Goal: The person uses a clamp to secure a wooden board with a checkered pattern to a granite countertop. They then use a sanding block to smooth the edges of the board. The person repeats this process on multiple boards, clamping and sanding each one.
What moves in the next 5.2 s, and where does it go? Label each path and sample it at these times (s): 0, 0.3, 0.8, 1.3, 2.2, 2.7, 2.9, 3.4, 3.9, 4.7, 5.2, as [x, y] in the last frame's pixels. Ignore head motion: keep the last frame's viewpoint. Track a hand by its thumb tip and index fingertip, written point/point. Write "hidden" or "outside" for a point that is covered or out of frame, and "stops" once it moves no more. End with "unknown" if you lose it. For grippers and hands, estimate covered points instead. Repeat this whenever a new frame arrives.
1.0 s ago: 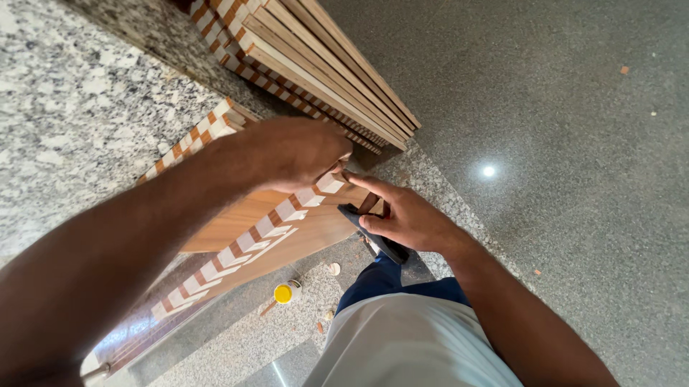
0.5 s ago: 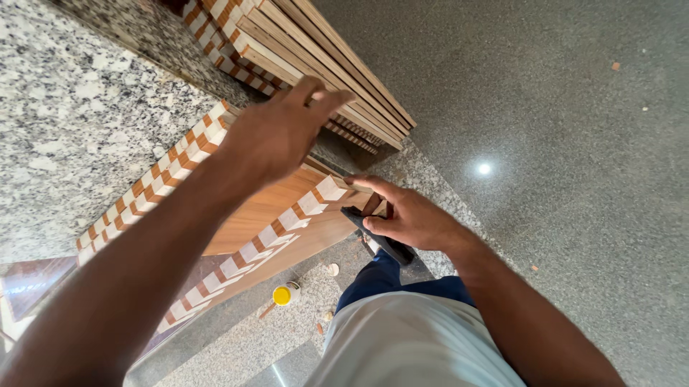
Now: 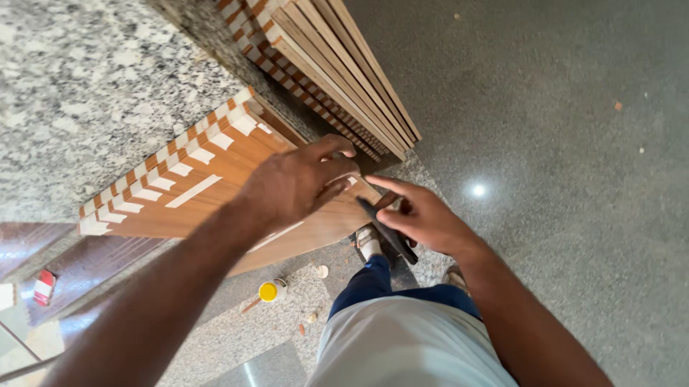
wooden board with taped edge: [289, 234] [250, 243] [250, 241] [245, 240] [238, 236] [239, 236] [277, 225] [279, 220] [278, 223] [280, 226] [273, 240]
black sanding block with red handle: [388, 230] [373, 188] [363, 156] [367, 160] [360, 167] [411, 160] [428, 174] [433, 193] [439, 202] [406, 218] [364, 246]
left hand: [351, 189]/[353, 172] [340, 187]/[321, 174] [356, 182]/[335, 176] [353, 178]/[333, 174] [345, 182]/[325, 177] [334, 188]/[359, 165] [329, 175]/[348, 151] [335, 179]/[346, 156] [344, 182]/[340, 166] [346, 170]/[346, 169] [344, 177]/[363, 175]
right hand: [380, 219]/[372, 180] [379, 168]/[364, 160] [358, 135]/[374, 157] [365, 138]/[371, 154] [358, 142]/[355, 153] [416, 133]/[416, 157] [436, 149]/[429, 167] [443, 169]/[434, 177] [449, 180]/[437, 188] [407, 198]/[400, 190] [349, 233]/[355, 177]

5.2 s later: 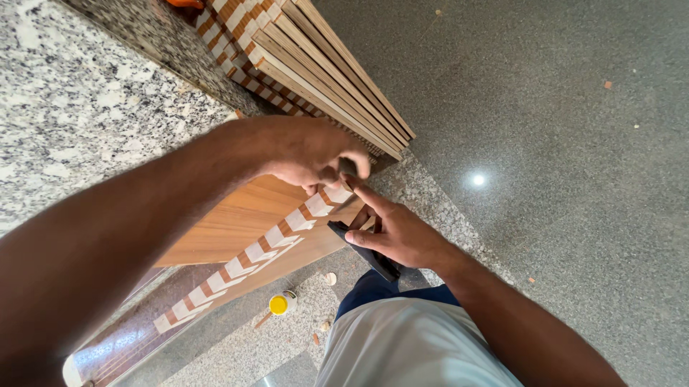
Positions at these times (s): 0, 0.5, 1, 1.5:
left hand: [335, 183]/[355, 179] [336, 190]/[342, 185] [338, 192]/[347, 191] [340, 198]/[351, 191]

